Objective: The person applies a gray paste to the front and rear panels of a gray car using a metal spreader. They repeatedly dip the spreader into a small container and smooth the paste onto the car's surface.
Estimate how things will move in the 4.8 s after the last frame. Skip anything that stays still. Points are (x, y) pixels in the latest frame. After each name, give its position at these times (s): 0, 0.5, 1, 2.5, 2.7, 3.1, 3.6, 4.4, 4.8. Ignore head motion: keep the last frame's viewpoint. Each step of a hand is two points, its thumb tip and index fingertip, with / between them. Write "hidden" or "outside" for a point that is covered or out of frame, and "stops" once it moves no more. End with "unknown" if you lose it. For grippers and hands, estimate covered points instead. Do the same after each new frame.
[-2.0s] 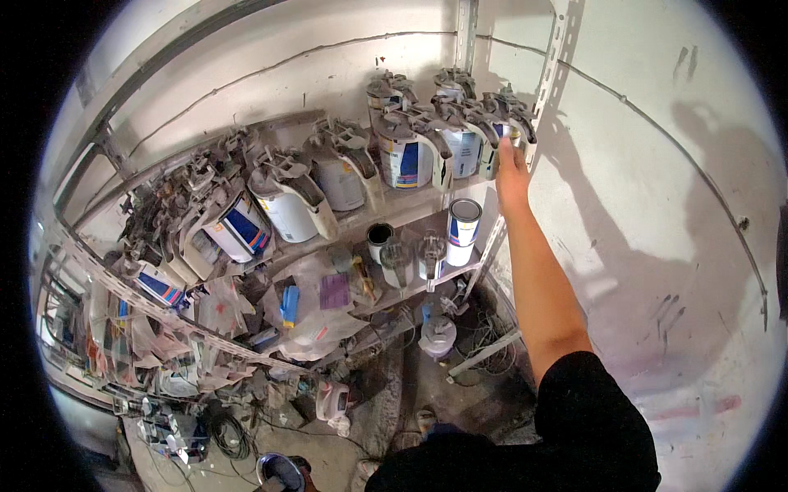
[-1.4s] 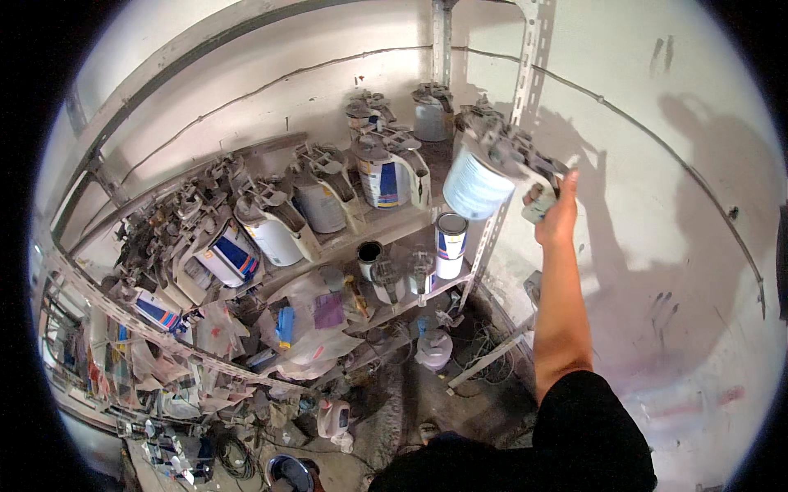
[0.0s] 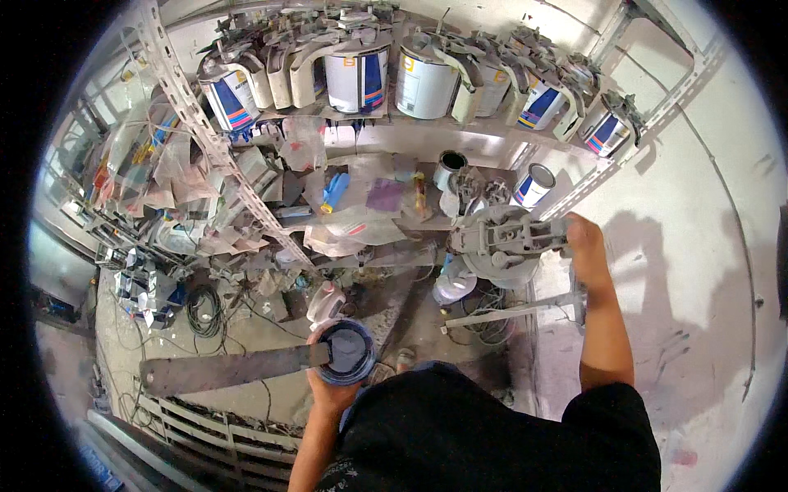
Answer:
light blue paint can with gray pouring lid: (497, 246) (522, 291) (544, 268) (481, 267) (477, 267) (473, 272) (466, 279) (474, 274) (474, 271)
clear mixing cup of gray paint: (343, 352) (384, 336) (415, 309) (410, 299) stops
long flat metal spreader: (240, 368) (272, 316) (302, 257) (309, 219) (311, 218) (310, 219) (322, 214) stops
left hand: (369, 359)/(330, 323) (399, 351)/(380, 313) (435, 325)/(410, 282) (431, 319)/(398, 272) (432, 317)/(401, 273) (430, 319)/(402, 276) (436, 318)/(412, 277) stops
right hand: (569, 225)/(563, 233) (588, 278)/(583, 287) (661, 253)/(646, 235) (627, 242)/(614, 213) (626, 252)/(612, 215) (617, 284)/(614, 214) (604, 294)/(610, 223) (619, 258)/(607, 224) (625, 270)/(613, 219)

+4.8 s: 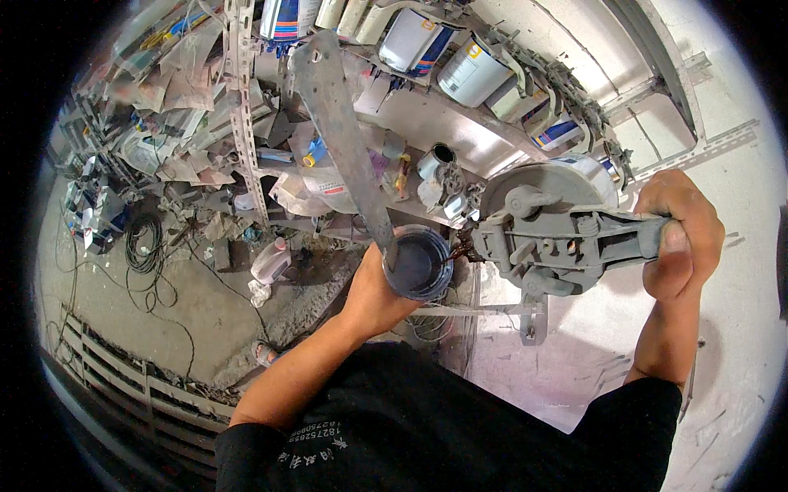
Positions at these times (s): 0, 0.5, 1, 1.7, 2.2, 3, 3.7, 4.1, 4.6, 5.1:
light blue paint can with gray pouring lid: (549, 225) (555, 222) (553, 219) (550, 219) (548, 220) (554, 222) (549, 212) (558, 215) (589, 253) (623, 195)
clear mixing cup of gray paint: (417, 262) (419, 261) (421, 257) (420, 258) (419, 259) (421, 260) (421, 253) (429, 251) (452, 251) (415, 237)
long flat metal spreader: (350, 150) (352, 147) (363, 140) (361, 141) (355, 144) (363, 143) (357, 139) (355, 150) (396, 167) (340, 161)
left hand: (432, 286)/(419, 239) (433, 285)/(418, 235) (434, 279)/(424, 233) (431, 285)/(416, 232) (434, 287)/(418, 233) (436, 286)/(424, 235) (433, 279)/(420, 224) (434, 276)/(428, 227) (458, 275)/(457, 233) (430, 257)/(413, 208)
right hand: (674, 231)/(651, 213) (683, 231)/(659, 205) (674, 281)/(663, 182) (682, 245)/(658, 200) (676, 213)/(653, 198) (674, 277)/(664, 192) (669, 228)/(649, 184) (646, 208)/(633, 196) (621, 245)/(598, 249) (648, 218)/(625, 212)

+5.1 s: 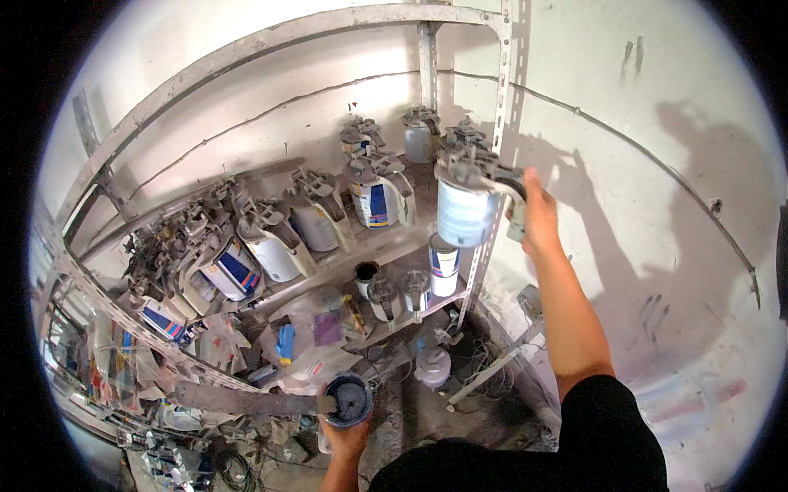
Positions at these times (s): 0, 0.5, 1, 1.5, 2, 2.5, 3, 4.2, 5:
light blue paint can with gray pouring lid: (468, 200) (419, 186) (320, 288) hidden hidden hidden hidden hidden hidden
clear mixing cup of gray paint: (346, 401) (313, 445) (306, 474) outside outside hidden hidden hidden hidden
long flat metal spreader: (255, 401) (230, 474) outside outside outside hidden hidden hidden hidden
left hand: (368, 406)/(330, 382) (319, 436)/(293, 423) (328, 473)/(285, 458) outside outside unknown
right hand: (531, 169)/(510, 188) (452, 164)/(456, 166) (269, 444)/(247, 428) outside outside unknown

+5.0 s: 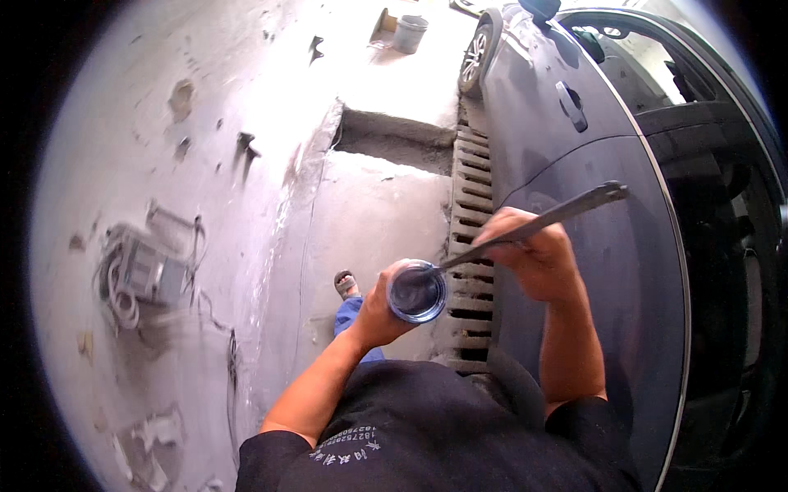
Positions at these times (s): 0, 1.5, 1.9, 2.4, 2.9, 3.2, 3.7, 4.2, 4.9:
clear mixing cup of gray paint: (416, 292) (414, 36) (405, 12) (421, 1) outside outside outside outside outside
long flat metal spreader: (524, 230) (445, 2) outside outside outside outside outside outside outside
left hand: (428, 315)/(409, 265) (419, 45)/(413, 26) (409, 19)/(405, 5) (426, 6)/outside outside outside outside outside outside
right hand: (488, 250)/(485, 245) (430, 7)/(428, 2) outside outside outside outside outside outside outside

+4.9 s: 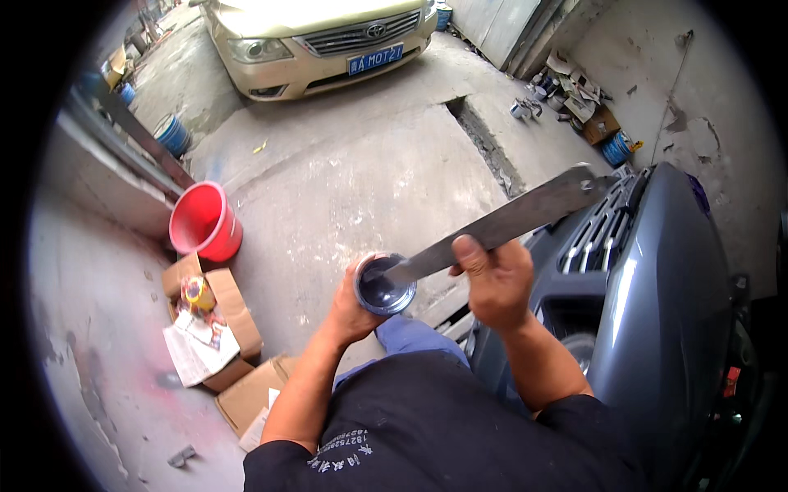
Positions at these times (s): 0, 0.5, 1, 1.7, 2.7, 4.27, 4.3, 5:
clear mixing cup of gray paint: (385, 284) (406, 137) (435, 84) (533, 81) (576, 79) (643, 120) (645, 121) (663, 155)
long flat metal spreader: (495, 226) (474, 82) (496, 26) (572, 62) (616, 74) (670, 124) (672, 125) (681, 149)
left hand: (401, 300)/(380, 254) (414, 158)/(403, 115) (437, 100)/(438, 65) (537, 96)/(538, 71) (573, 86)/(577, 70) (639, 120)/(647, 119) (641, 122)/(649, 121) (658, 151)/(669, 160)
right hand: (459, 245)/(459, 245) (449, 91)/(450, 79) (465, 33)/(467, 29) (556, 56)/(557, 50) (610, 69)/(609, 73) (672, 124)/(672, 126) (672, 124)/(672, 126) (682, 148)/(680, 150)

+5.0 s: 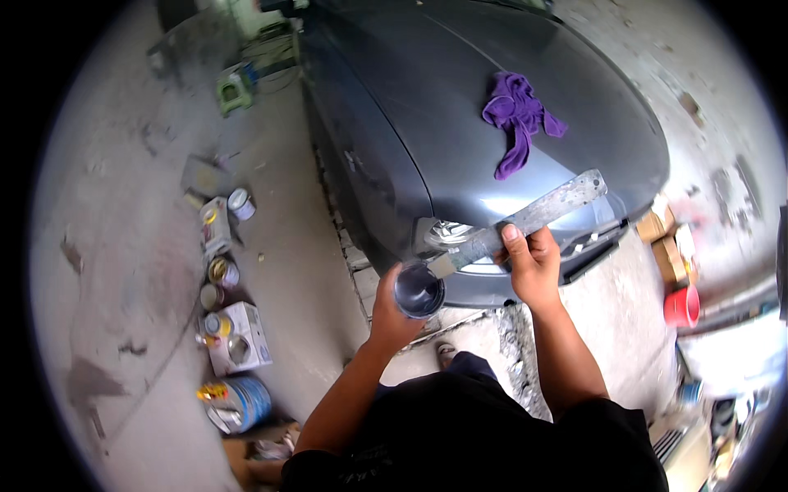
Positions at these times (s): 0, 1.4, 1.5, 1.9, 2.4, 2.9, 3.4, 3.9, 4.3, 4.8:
clear mixing cup of gray paint: (419, 289) (386, 212) (386, 212) (385, 214) (356, 215) (358, 187) (362, 178) (355, 193) (337, 226) (351, 229)
long flat metal spreader: (512, 228) (465, 240) (465, 239) (462, 236) (406, 228) (396, 233) (405, 225) (394, 196) (391, 148) (380, 131)
left hand: (430, 307)/(399, 265) (388, 234)/(378, 185) (388, 232)/(378, 183) (387, 235)/(376, 186) (352, 235)/(362, 186) (353, 209)/(365, 161) (358, 198)/(366, 153) (349, 212)/(363, 165) (331, 250)/(356, 210) (341, 264)/(368, 207)
right hand: (509, 227)/(504, 231) (506, 247)/(499, 245) (507, 248)/(500, 246) (505, 244)/(499, 242) (392, 219)/(396, 227) (414, 241)/(413, 244) (430, 253)/(421, 251) (385, 191)/(395, 198) (395, 206)/(413, 201) (331, 242)/(377, 218)

